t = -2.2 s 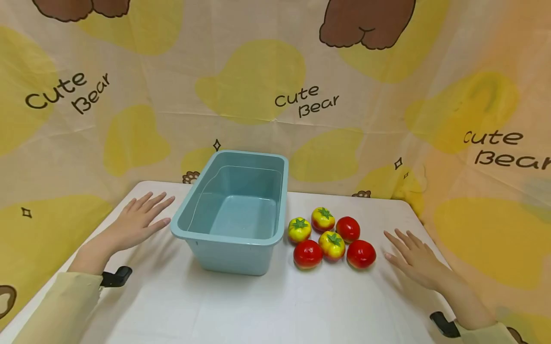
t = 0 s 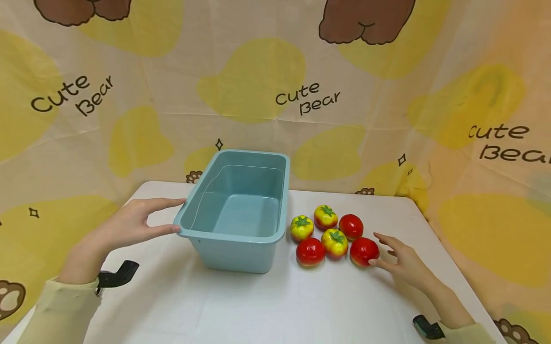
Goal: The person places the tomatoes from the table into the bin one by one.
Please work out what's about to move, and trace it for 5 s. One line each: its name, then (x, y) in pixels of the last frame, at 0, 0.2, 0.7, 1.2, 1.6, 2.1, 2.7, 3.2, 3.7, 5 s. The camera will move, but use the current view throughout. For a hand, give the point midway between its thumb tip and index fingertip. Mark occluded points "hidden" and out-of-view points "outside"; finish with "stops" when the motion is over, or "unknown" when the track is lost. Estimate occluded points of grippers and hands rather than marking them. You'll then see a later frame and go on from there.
red plastic tomato: (364, 252) (364, 252) (364, 252) (363, 251) (363, 251) (363, 251) (367, 251) (368, 247) (370, 241) (355, 219)
right hand: (369, 249) (367, 249) (363, 246) (361, 247) (361, 247) (361, 247) (364, 248) (366, 245) (367, 238) (351, 215)

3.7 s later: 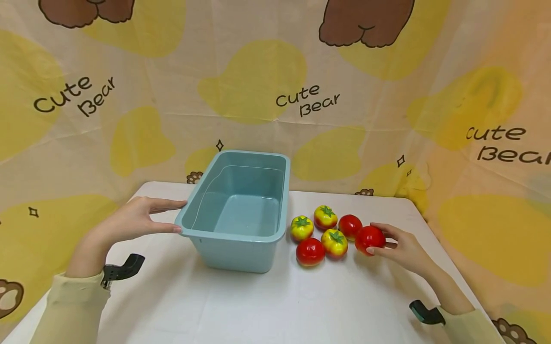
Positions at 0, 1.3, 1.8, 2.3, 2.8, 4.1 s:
red plastic tomato: (369, 241) (354, 219) (349, 210) (344, 201) (338, 192) (312, 178)
right hand: (367, 238) (351, 215) (345, 207) (340, 199) (335, 190) (308, 175)

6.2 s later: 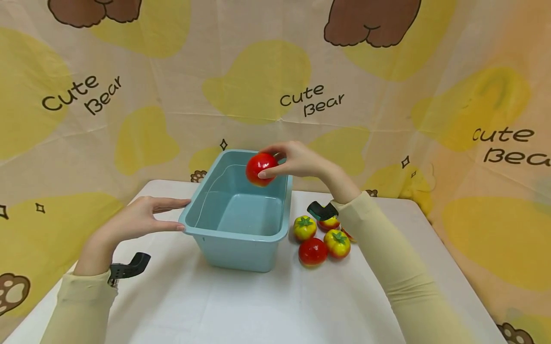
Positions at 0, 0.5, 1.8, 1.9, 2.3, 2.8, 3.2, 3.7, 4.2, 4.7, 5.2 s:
red plastic tomato: (262, 169) (250, 166) (250, 220) stops
right hand: (257, 165) (249, 161) (257, 162) (261, 163) (279, 170) (292, 178) (301, 184) (314, 189) (326, 194) (336, 200) (347, 205)

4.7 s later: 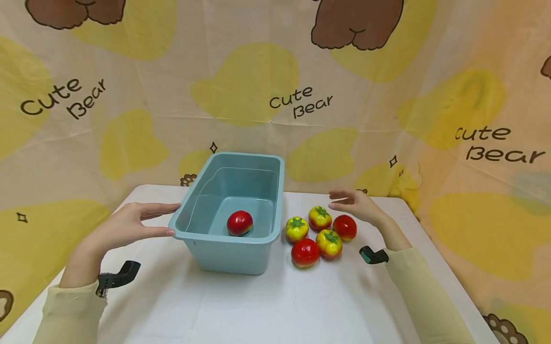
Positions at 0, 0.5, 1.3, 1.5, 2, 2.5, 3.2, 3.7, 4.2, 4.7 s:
right hand: (326, 201) (338, 204) (349, 214) (350, 217) (348, 221) (342, 222) (341, 222) (344, 222) (348, 220) (349, 215)

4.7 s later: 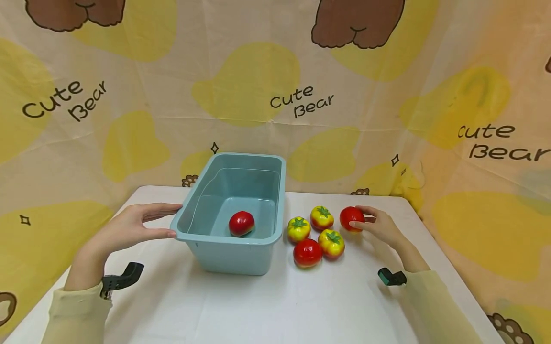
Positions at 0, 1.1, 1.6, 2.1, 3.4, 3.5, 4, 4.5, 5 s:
red plastic tomato: (352, 220) (352, 210) (349, 204) (345, 198) (323, 180) (322, 180) (313, 174) (301, 169) (289, 166)
right hand: (351, 215) (351, 205) (350, 200) (343, 193) (321, 177) (320, 177) (311, 171) (298, 164) (287, 162)

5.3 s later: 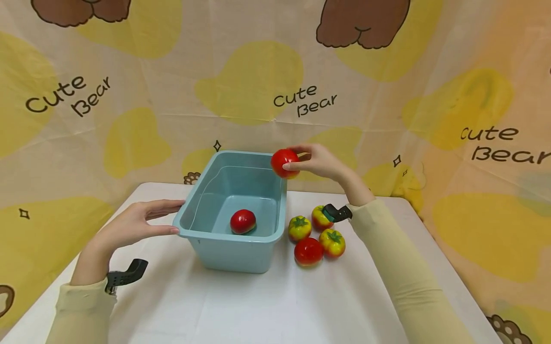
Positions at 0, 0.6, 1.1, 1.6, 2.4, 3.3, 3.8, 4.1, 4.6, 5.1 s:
red plastic tomato: (286, 163) (275, 160) (267, 158) (259, 157) (268, 212) stops
right hand: (283, 159) (270, 154) (262, 153) (255, 152) (257, 154) (290, 170) (304, 178) (311, 182) (323, 191) (333, 202)

